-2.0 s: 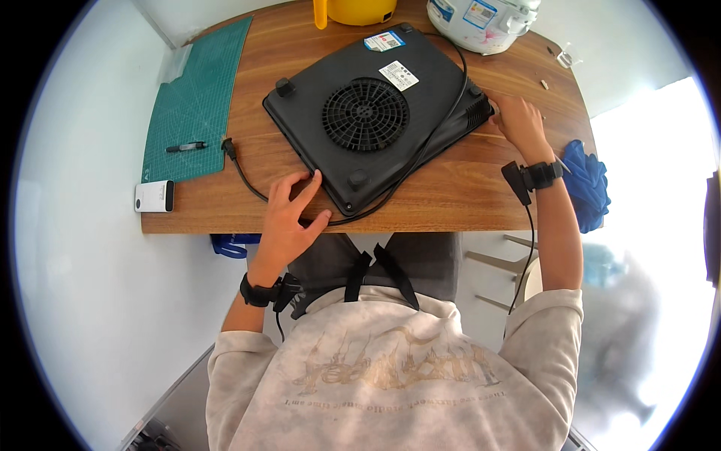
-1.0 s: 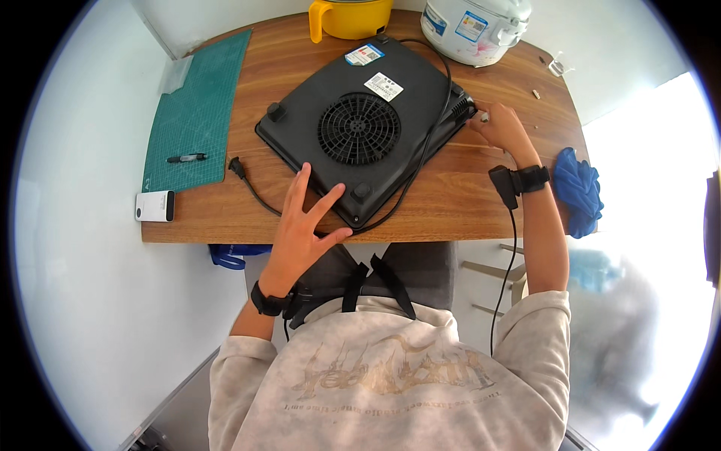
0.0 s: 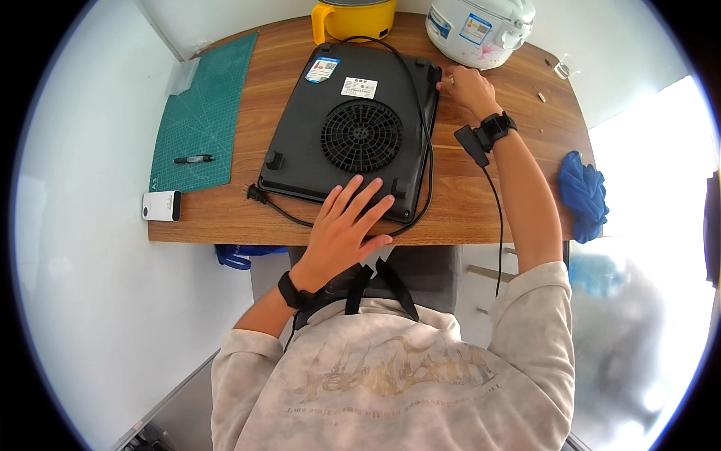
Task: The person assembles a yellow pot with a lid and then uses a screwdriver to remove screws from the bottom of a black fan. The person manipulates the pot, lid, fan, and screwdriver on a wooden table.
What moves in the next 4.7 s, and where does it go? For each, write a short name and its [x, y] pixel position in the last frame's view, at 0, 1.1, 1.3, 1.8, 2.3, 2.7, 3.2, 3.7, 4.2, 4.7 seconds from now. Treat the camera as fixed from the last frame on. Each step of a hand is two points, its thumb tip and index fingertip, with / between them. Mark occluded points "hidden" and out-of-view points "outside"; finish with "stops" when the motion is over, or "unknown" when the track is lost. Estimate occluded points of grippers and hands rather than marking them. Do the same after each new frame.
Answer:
gray and white screwdriver: [449, 80] [507, 207] [494, 206] [483, 217] [479, 230] [472, 228] [466, 225] [452, 220] [443, 200] [413, 196]
left hand: [389, 241]/[390, 200] [406, 228]/[410, 194] [406, 226]/[411, 193] unknown
right hand: [437, 86]/[448, 80] [518, 206]/[536, 187] [504, 212]/[525, 192] [497, 231]/[518, 218] [490, 250]/[506, 240] [483, 248]/[497, 240] [485, 247]/[482, 232] [462, 243]/[463, 229] [433, 212]/[448, 184] [414, 199]/[397, 169]

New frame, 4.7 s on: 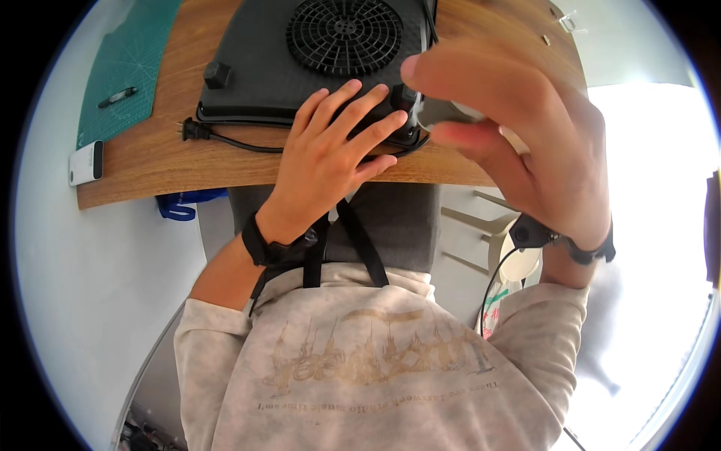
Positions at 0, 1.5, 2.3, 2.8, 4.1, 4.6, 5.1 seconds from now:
gray and white screwdriver: [442, 113] [481, 91] [490, 113] [488, 102] [485, 72] [486, 61] [476, 101]
right hand: [438, 120]/[423, 61] [523, 91]/[512, 37] [504, 68]/[532, 69] [501, 91]/[506, 62] [526, 54]/[522, 11] [530, 47]/[521, 6] [492, 89]/[499, 51]

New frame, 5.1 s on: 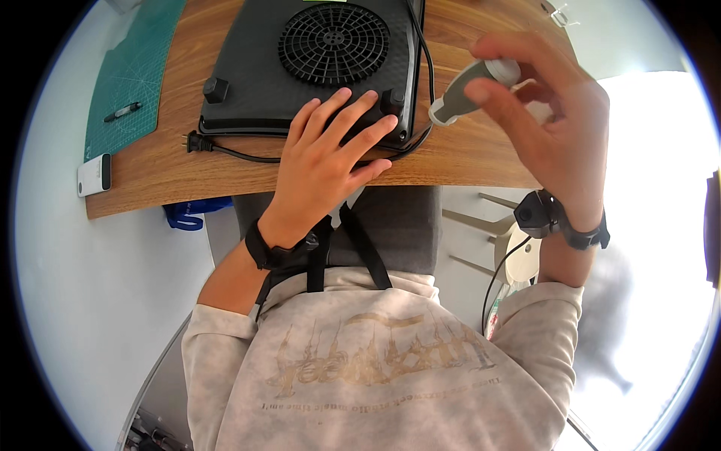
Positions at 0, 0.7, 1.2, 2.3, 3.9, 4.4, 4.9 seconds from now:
gray and white screwdriver: [458, 99] [469, 184] [466, 196] [505, 140] [502, 123] [500, 94] [492, 102]
right hand: [474, 85]/[477, 48] [465, 209]/[483, 193] [461, 224]/[480, 207] [523, 151]/[538, 123] [517, 123]/[531, 98] [517, 91]/[525, 58] [527, 102]/[525, 54]

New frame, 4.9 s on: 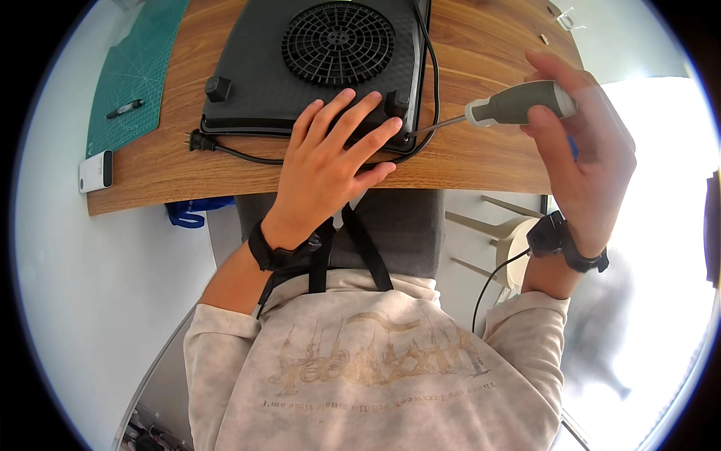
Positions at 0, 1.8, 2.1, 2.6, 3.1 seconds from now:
gray and white screwdriver: [500, 108] [472, 105] [489, 117] [506, 144] [552, 210]
left hand: [384, 164]/[399, 122] [385, 162]/[397, 123] [383, 163]/[395, 123] [376, 155]/[383, 115] [208, 163]/[216, 143]
right hand: [536, 109]/[535, 60] [473, 108]/[491, 50] [461, 105]/[523, 101] [496, 138]/[542, 124] [565, 192]/[574, 198]

